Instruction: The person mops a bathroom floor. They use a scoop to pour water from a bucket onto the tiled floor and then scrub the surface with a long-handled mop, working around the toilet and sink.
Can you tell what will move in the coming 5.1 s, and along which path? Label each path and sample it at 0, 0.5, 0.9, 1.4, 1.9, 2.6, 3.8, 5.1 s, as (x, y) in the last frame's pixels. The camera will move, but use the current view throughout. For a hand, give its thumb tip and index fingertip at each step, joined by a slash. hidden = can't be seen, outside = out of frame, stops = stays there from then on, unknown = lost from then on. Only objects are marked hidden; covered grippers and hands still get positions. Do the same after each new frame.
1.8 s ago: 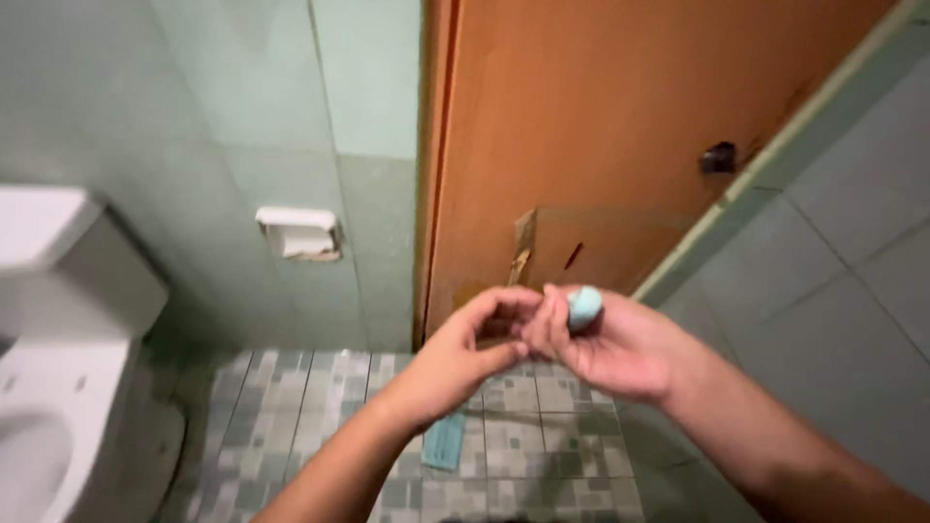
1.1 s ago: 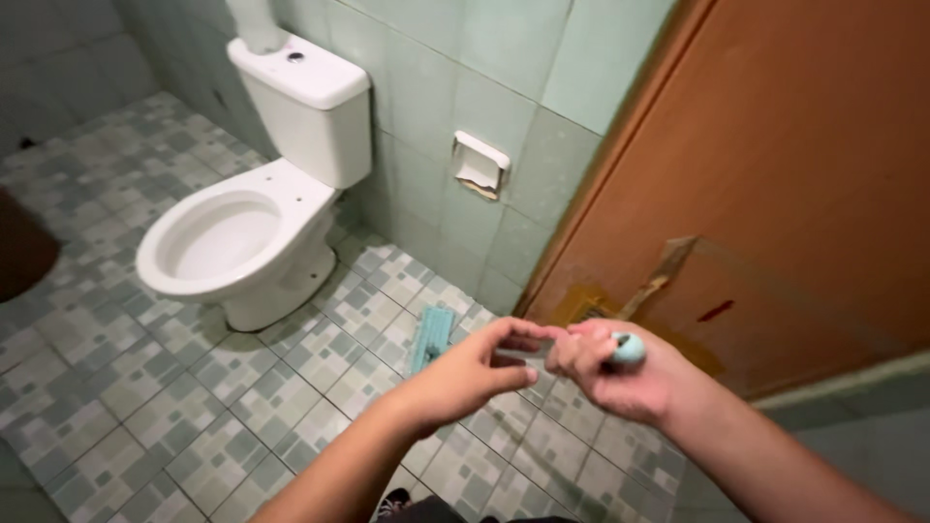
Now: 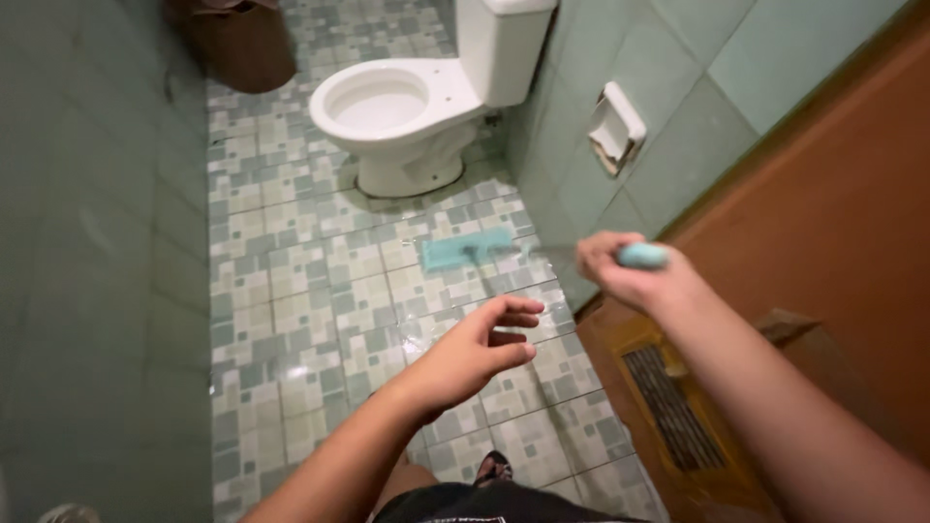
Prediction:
teal flat mop with metal pole: (535, 253) (564, 325) (557, 287) (572, 341) (516, 254) (337, 335) (298, 229) (295, 281)
left hand: (532, 350)/(541, 310) (523, 375)/(536, 329) (556, 380)/(569, 335) (535, 380)/(549, 338) (476, 386)/(485, 339) (319, 463)/(327, 400) (223, 417)/(210, 363) (280, 366)/(247, 340)
right hand: (616, 240)/(604, 243) (661, 313)/(648, 318) (628, 291)/(629, 302) (647, 345)/(646, 356) (546, 267)/(542, 281) (389, 327)/(392, 340) (334, 225)/(332, 239) (308, 295)/(314, 298)

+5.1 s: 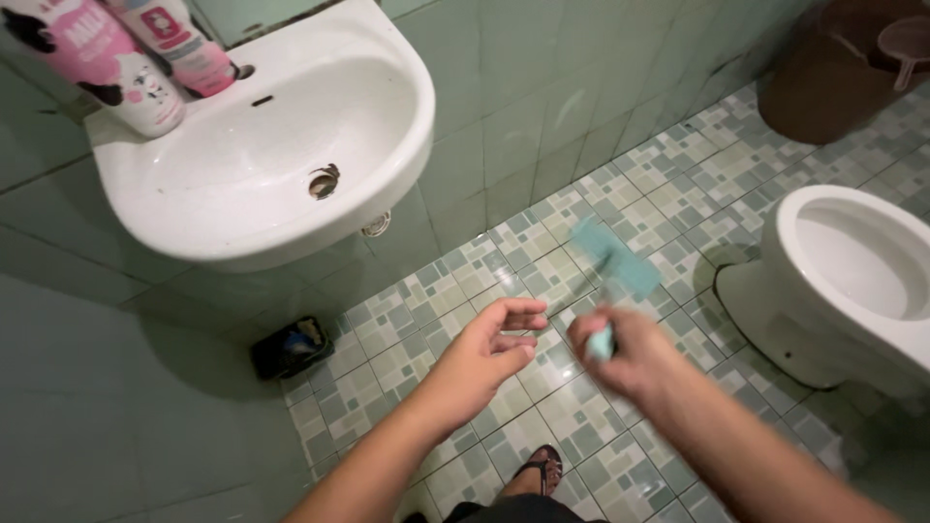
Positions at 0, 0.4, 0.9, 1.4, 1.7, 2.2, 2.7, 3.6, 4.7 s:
teal flat mop with metal pole: (604, 295) (551, 310) (528, 392) (519, 382) (576, 366) (584, 409) (684, 274) (741, 172) (702, 108)
left hand: (530, 353)/(542, 308) (426, 424)/(446, 374) outside/(363, 491) outside outside (457, 452)/(489, 394) (627, 325)/(648, 279) (683, 110)/(703, 92) (670, 15)/(690, 3)
right hand: (596, 312)/(595, 318) (566, 319)/(562, 323) (543, 412)/(529, 415) (510, 388)/(506, 388) (595, 418)/(577, 415) (659, 403)/(648, 402) (692, 307)/(686, 316) (755, 207)/(748, 211) (749, 118)/(749, 128)

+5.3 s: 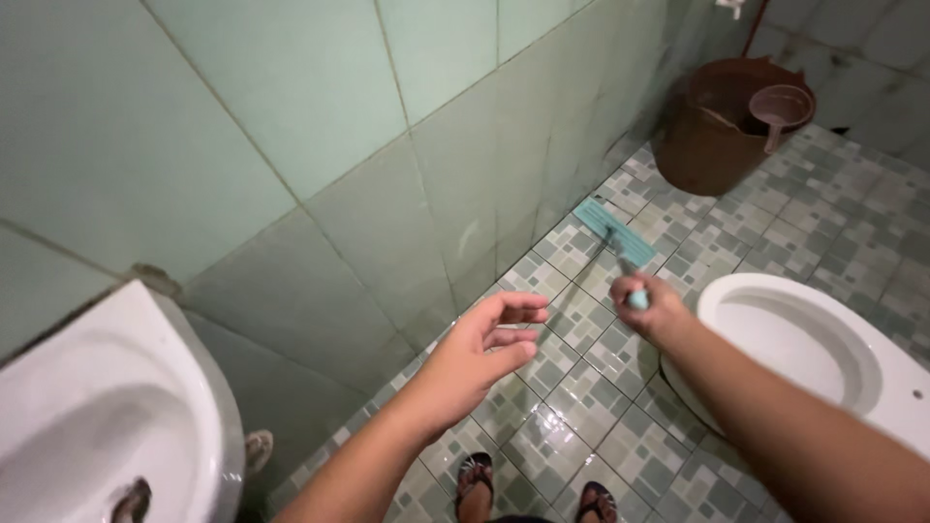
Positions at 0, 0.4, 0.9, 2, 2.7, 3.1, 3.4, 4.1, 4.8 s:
teal flat mop with metal pole: (620, 256) (663, 332) (654, 337) outside outside (746, 427) (751, 343) (770, 124) (824, 2)
left hand: (528, 350)/(541, 308) (651, 404)/(647, 352) outside/(664, 480) outside outside outside outside/(853, 480) (780, 111)/(804, 72) outside
right hand: (630, 272)/(625, 278) (696, 326)/(687, 331) (659, 357)/(664, 366) outside outside (785, 427)/(792, 435) (781, 358)/(780, 367) (823, 98)/(797, 104) outside

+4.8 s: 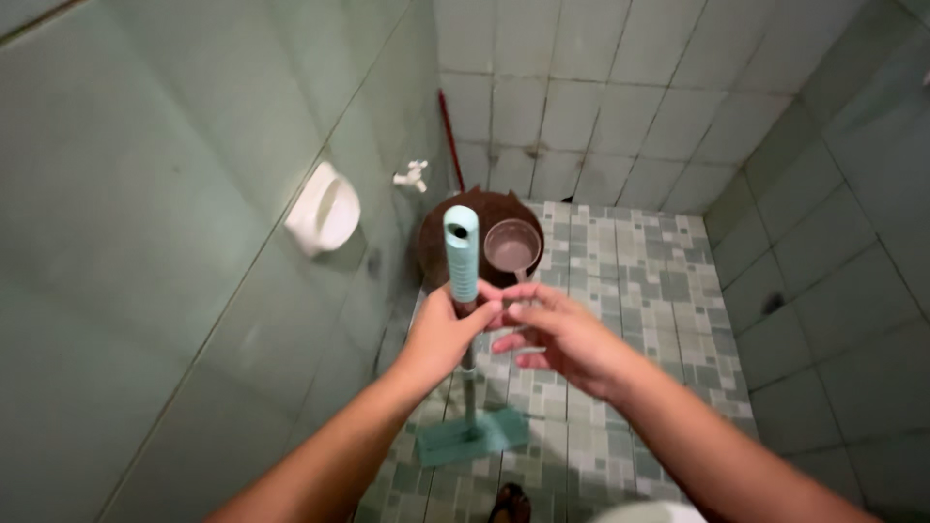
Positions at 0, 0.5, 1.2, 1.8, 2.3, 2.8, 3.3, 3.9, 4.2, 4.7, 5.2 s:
teal flat mop with metal pole: (468, 369) (469, 264) (455, 237) (458, 233) (434, 240) (427, 244) (426, 344) outside outside outside outside
pink plastic water scoop: (511, 247) (511, 247) (511, 247) (511, 247) (498, 243) (484, 258) (487, 236) (419, 393) outside outside (432, 391)
left hand: (498, 305)/(499, 300) (486, 231)/(481, 229) (464, 217)/(458, 224) (479, 249)/(471, 255) (467, 275)/(463, 286) (465, 283)/(457, 293) (467, 301)/(469, 307) (506, 481)/(511, 487) outside outside (513, 487)/(539, 490)
right hand: (516, 302)/(505, 293) (520, 244)/(515, 241) (549, 233)/(547, 244) (520, 273)/(524, 278) (514, 268)/(519, 270) (502, 277)/(513, 275) (529, 245)/(531, 242) (455, 395)/(461, 384) outside outside (469, 367)/(473, 368)

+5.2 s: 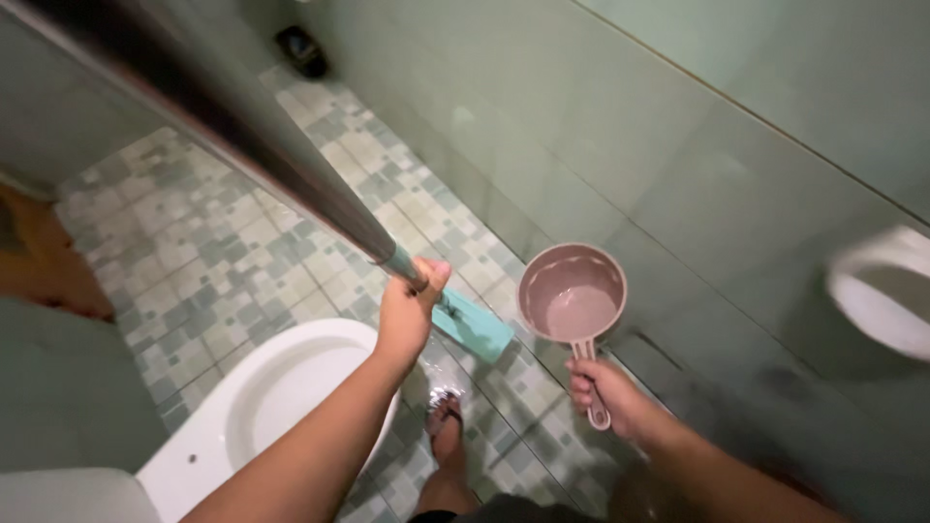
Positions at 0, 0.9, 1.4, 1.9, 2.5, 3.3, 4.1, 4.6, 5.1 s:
teal flat mop with metal pole: (397, 261) (597, 419) (582, 474) (561, 468) (380, 404) (325, 393) (342, 325) (503, 336) (662, 496)
pink plastic water scoop: (573, 295) outside outside outside (617, 378) (567, 143) (594, 246) (713, 440) outside
left hand: (446, 268)/(428, 291) (667, 472)/(650, 478) (633, 504)/(622, 508) (636, 494)/(613, 498) (474, 400)/(476, 421) (423, 360)/(428, 381) (441, 309)/(444, 336) (568, 360)/(556, 380) outside
right hand: (574, 364)/(571, 368) outside outside outside (630, 421)/(642, 434) (541, 220)/(548, 221) (592, 310)/(607, 329) (702, 496)/(708, 522) outside

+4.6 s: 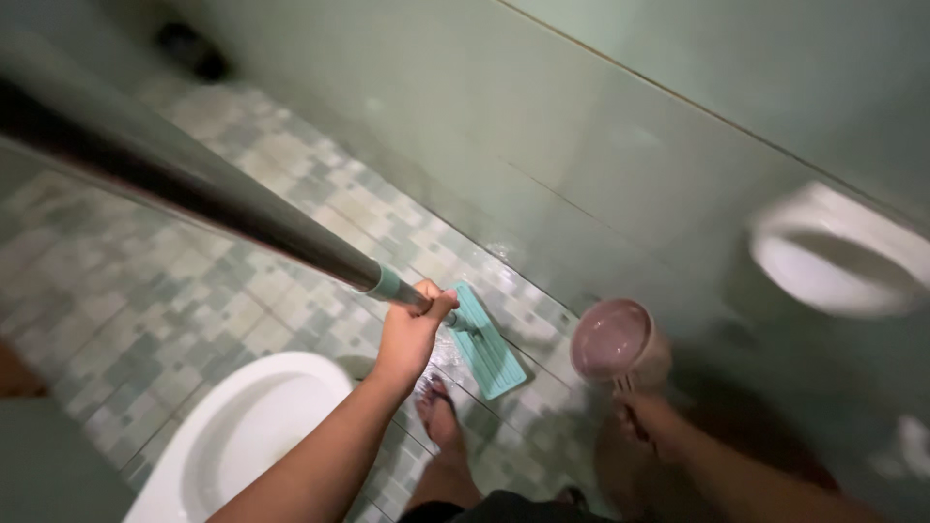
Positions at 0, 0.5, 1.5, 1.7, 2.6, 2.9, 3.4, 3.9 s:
teal flat mop with metal pole: (385, 283) (562, 398) (553, 423) (514, 415) (50, 341) outside (106, 324) (417, 353)
pink plastic water scoop: (618, 343) (738, 466) (705, 465) (709, 447) (386, 106) (297, 16) (431, 168) (618, 388)
left hand: (451, 295)/(443, 315) (629, 419)/(617, 427) (627, 436)/(613, 444) (607, 425)/(587, 438) (179, 298)/(183, 327) (88, 281)/(105, 309) (223, 283)/(230, 312) (503, 367)/(494, 387)
right hand: (619, 394)/(624, 414) (709, 520)/outside outside outside (373, 181)/(381, 184) (354, 138)/(368, 107) (457, 252)/(462, 251) (635, 426)/(622, 431)

